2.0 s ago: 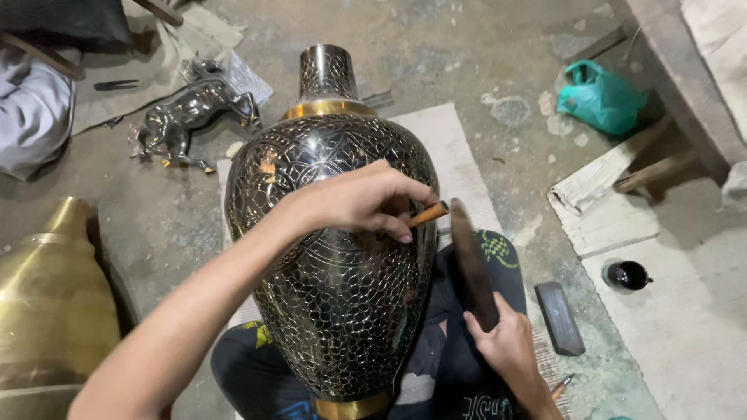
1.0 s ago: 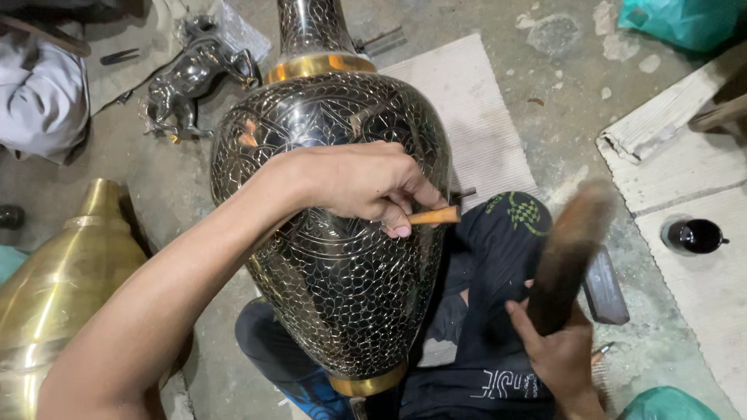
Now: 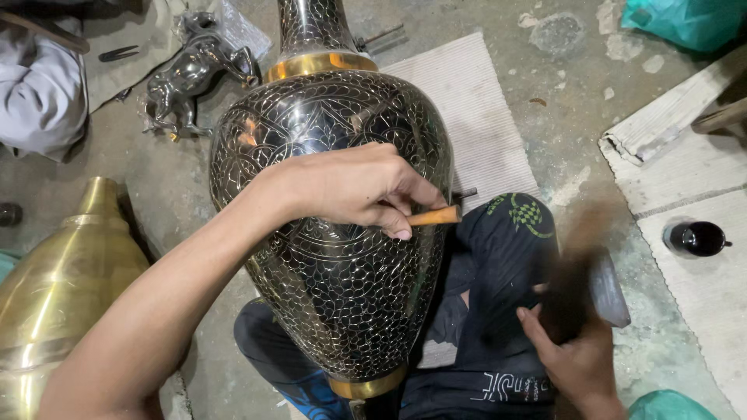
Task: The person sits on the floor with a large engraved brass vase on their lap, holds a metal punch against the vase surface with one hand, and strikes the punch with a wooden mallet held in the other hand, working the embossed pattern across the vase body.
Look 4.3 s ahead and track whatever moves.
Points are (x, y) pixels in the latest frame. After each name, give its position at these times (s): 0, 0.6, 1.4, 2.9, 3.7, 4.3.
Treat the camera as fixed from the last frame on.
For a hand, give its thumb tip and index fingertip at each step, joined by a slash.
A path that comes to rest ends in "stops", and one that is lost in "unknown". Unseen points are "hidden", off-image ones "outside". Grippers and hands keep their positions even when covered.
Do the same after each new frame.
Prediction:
dark wooden mallet stick: (577, 264) (579, 264) (519, 266) (560, 253) (527, 258) (555, 266)
right hand: (522, 313)/(538, 301) (525, 311)/(542, 286) (529, 314)/(544, 282) (531, 291)/(546, 266) (538, 305)/(547, 267) (533, 303)/(550, 277)

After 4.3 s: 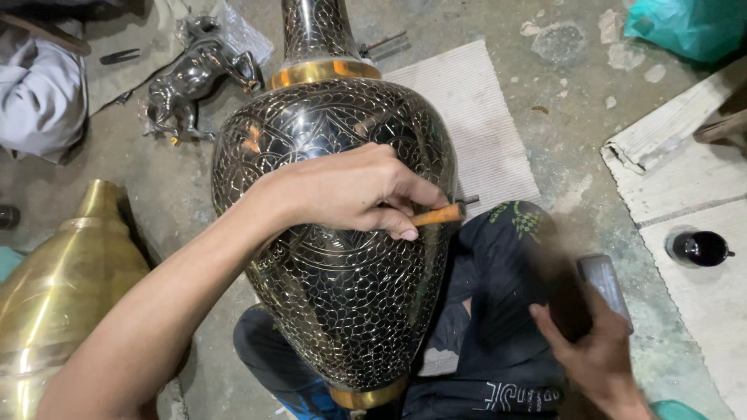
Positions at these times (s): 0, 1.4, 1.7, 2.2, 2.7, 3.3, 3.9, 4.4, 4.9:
orange-handled metal punch: (438, 216) (438, 209) (438, 194) (436, 201) (418, 185) (426, 185) stops
dark wooden mallet stick: (557, 274) (529, 260) (522, 252) (523, 244) (511, 243) (551, 213) (586, 216) (542, 223) (585, 228)
left hand: (418, 241)/(450, 203) (420, 235)/(441, 207) (424, 226)/(446, 187) (420, 229)/(434, 202) (416, 213)/(420, 183) (418, 218)/(424, 179) (417, 220)/(419, 185) (418, 218)/(423, 185) (417, 218)/(430, 183)
right hand: (535, 311)/(551, 285) (546, 307)/(570, 266) (527, 306)/(542, 270) (543, 297)/(557, 261) (531, 292)/(548, 250) (579, 262)/(589, 220) (579, 270)/(594, 219) (580, 277)/(589, 234) (580, 274)/(596, 238)

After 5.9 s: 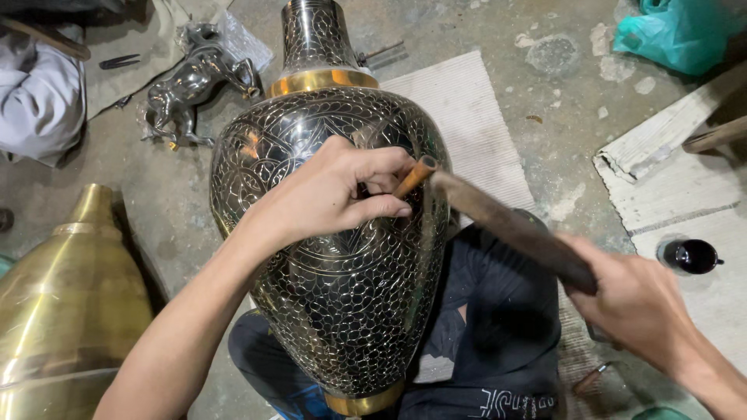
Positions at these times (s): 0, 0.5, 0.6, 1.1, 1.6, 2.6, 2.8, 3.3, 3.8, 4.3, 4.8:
orange-handled metal punch: (414, 177) (420, 180) (420, 182) (397, 196) (391, 204) (398, 196) (399, 195) (399, 198) (401, 195) (402, 193) (393, 185)
dark wooden mallet stick: (515, 231) (712, 185) (536, 215) (500, 221) (528, 208) (546, 191) (564, 187) (540, 206) (584, 207) (551, 189) (623, 157)
left hand: (408, 211)/(405, 183) (411, 215)/(415, 178) (411, 213)/(413, 182) (401, 222)/(401, 178) (401, 223)/(396, 186) (403, 224)/(401, 184) (404, 224)/(403, 185) (404, 223)/(406, 185) (404, 225)/(407, 189) (401, 221)/(401, 188) (395, 211)/(400, 165)
right hand: (572, 286)/(565, 233) (605, 229)/(641, 209) (593, 261)/(601, 213) (550, 277)/(545, 225) (611, 242)/(604, 183) (611, 239)/(599, 184) (612, 240)/(605, 185) (616, 249)/(602, 190) (609, 237)/(608, 183) (624, 233)/(602, 176) (613, 222)/(621, 175)

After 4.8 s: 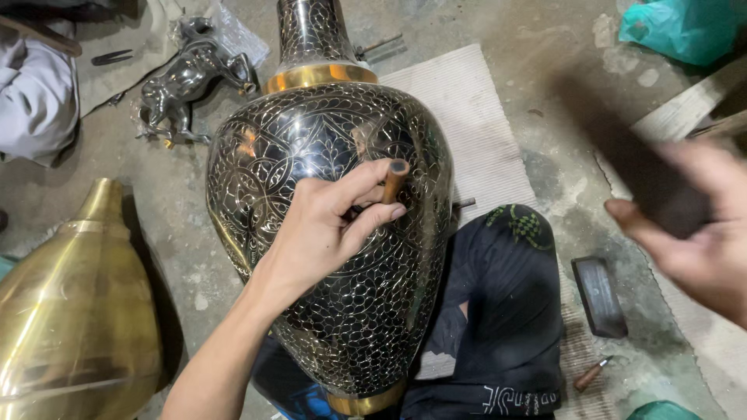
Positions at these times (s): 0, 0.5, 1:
orange-handled metal punch: (394, 182) (394, 191) (413, 202)
dark wooden mallet stick: (627, 152) (528, 189) (509, 219)
left hand: (396, 209)/(401, 162) (401, 214)/(397, 180) (413, 233)/(421, 184)
right hand: (616, 217)/(625, 170) (623, 219)/(612, 172) (551, 276)/(547, 227)

